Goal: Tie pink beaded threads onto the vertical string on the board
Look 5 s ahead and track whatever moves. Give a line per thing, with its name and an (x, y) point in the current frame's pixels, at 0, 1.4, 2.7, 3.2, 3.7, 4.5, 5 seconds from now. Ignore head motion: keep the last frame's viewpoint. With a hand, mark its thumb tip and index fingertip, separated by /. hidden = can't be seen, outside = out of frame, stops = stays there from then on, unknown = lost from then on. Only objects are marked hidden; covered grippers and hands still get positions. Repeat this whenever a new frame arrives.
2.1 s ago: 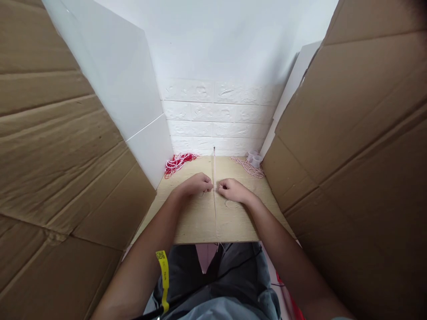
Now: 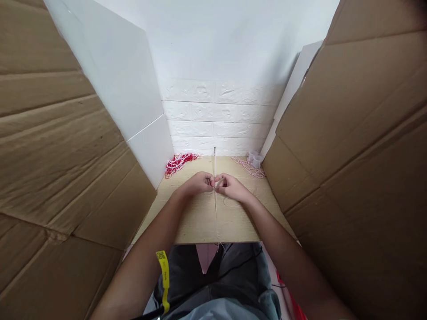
thin pink working thread: (216, 186) (224, 181) (214, 187) (216, 188) (223, 182) (217, 190) (217, 189)
left hand: (214, 191)/(213, 189) (205, 184)/(203, 185) (209, 183)/(207, 187) (207, 183)/(199, 185) (204, 184)/(198, 186) (203, 184)/(198, 186) (204, 181)/(199, 183)
right hand: (218, 191)/(215, 183) (245, 170)/(243, 167) (213, 192)/(206, 192) (229, 184)/(224, 191) (266, 158)/(253, 176) (233, 198)/(231, 193) (244, 192)/(237, 189)

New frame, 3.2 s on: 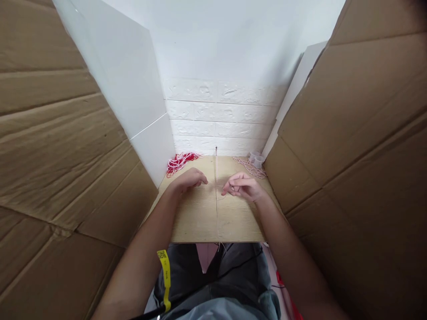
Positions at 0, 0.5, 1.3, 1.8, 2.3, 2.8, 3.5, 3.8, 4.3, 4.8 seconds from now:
thin pink working thread: (217, 188) (224, 181) (218, 189) (218, 188) (218, 188) (218, 188) (218, 189) (218, 188) (217, 194) (217, 195)
left hand: (208, 183)/(200, 184) (206, 183)/(199, 185) (204, 183)/(199, 185) (205, 180)/(200, 182) (205, 180)/(201, 182) (205, 180)/(202, 182) (205, 179)/(201, 182) (205, 179)/(201, 182) (206, 176)/(200, 180) (216, 192)/(214, 192)
right hand: (231, 183)/(226, 190) (268, 158)/(254, 176) (234, 198)/(232, 192) (245, 192)/(238, 189) (242, 189)/(236, 186) (245, 190)/(237, 184) (236, 192)/(234, 192) (230, 190)/(230, 188) (230, 207)/(228, 199) (223, 206)/(221, 199)

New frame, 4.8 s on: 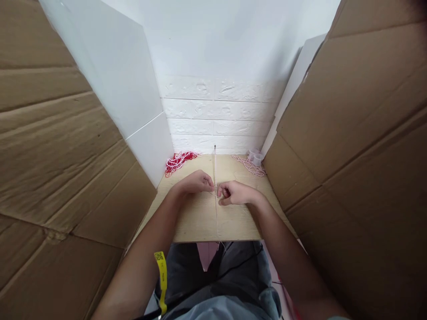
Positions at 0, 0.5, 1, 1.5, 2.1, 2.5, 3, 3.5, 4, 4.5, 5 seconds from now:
thin pink working thread: (216, 194) (216, 196) (216, 196) (212, 188) (215, 194) (214, 188) (211, 187) (214, 192) (214, 190) (212, 189) (211, 188)
left hand: (215, 191)/(213, 191) (215, 200)/(215, 198) (211, 196)/(213, 197) (200, 175)/(197, 177) (212, 194)/(211, 194) (213, 180)/(210, 182) (202, 174)/(201, 172) (210, 194)/(210, 195) (207, 183)/(207, 185) (199, 181)/(201, 182) (196, 176)/(194, 177)

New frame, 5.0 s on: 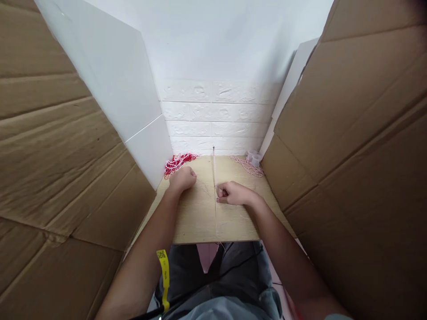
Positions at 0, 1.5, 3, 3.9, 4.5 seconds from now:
left hand: (196, 178)/(194, 178) (206, 179)/(198, 183) (213, 189)/(207, 191) (212, 199)/(207, 194) (210, 197)/(208, 193)
right hand: (219, 202)/(223, 199) (227, 177)/(232, 183) (219, 187)/(221, 185) (221, 199)/(223, 194) (226, 196)/(225, 193)

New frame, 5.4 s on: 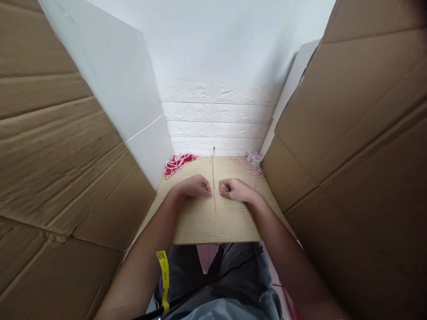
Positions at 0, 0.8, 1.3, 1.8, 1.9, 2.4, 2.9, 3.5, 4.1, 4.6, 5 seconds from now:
thin pink working thread: (216, 194) (215, 193) (215, 192) (215, 191) (215, 190) (215, 191) (215, 190) (215, 190) (215, 190) (214, 183) (214, 182)
left hand: (211, 198)/(209, 196) (212, 194)/(211, 194) (210, 192)/(210, 193) (210, 190)/(210, 192) (210, 190)/(212, 193) (210, 191)/(211, 194) (212, 190)/(212, 193) (210, 190)/(206, 194) (208, 190)/(207, 193) (207, 181)/(208, 181) (209, 180)/(211, 180)
right hand: (223, 196)/(221, 194) (223, 194)/(222, 194) (222, 195)/(221, 192) (222, 193)/(220, 192) (221, 193)/(218, 192) (221, 192)/(219, 192) (220, 192)/(217, 191) (222, 191)/(220, 191) (221, 191)/(220, 191) (218, 179)/(220, 189) (218, 179)/(219, 189)

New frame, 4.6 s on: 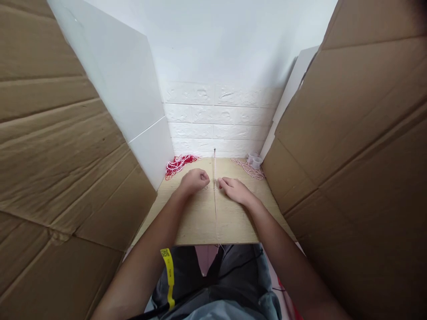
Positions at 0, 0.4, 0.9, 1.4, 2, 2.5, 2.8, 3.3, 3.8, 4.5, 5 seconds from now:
left hand: (208, 182)/(208, 182) (210, 181)/(211, 181) (213, 185)/(215, 187) (211, 187)/(212, 188) (211, 188)/(212, 189) (211, 188)/(212, 189) (212, 188)/(212, 189) (212, 188)/(212, 189) (212, 188)/(212, 189) (211, 193)/(212, 191) (218, 195)/(214, 189)
right hand: (219, 180)/(220, 190) (218, 180)/(219, 190) (220, 176)/(218, 185) (219, 177)/(219, 187) (229, 169)/(225, 178) (230, 169)/(225, 176) (234, 169)/(231, 178) (233, 170)/(230, 178) (228, 172)/(227, 179) (221, 181)/(225, 187) (215, 185)/(222, 193)

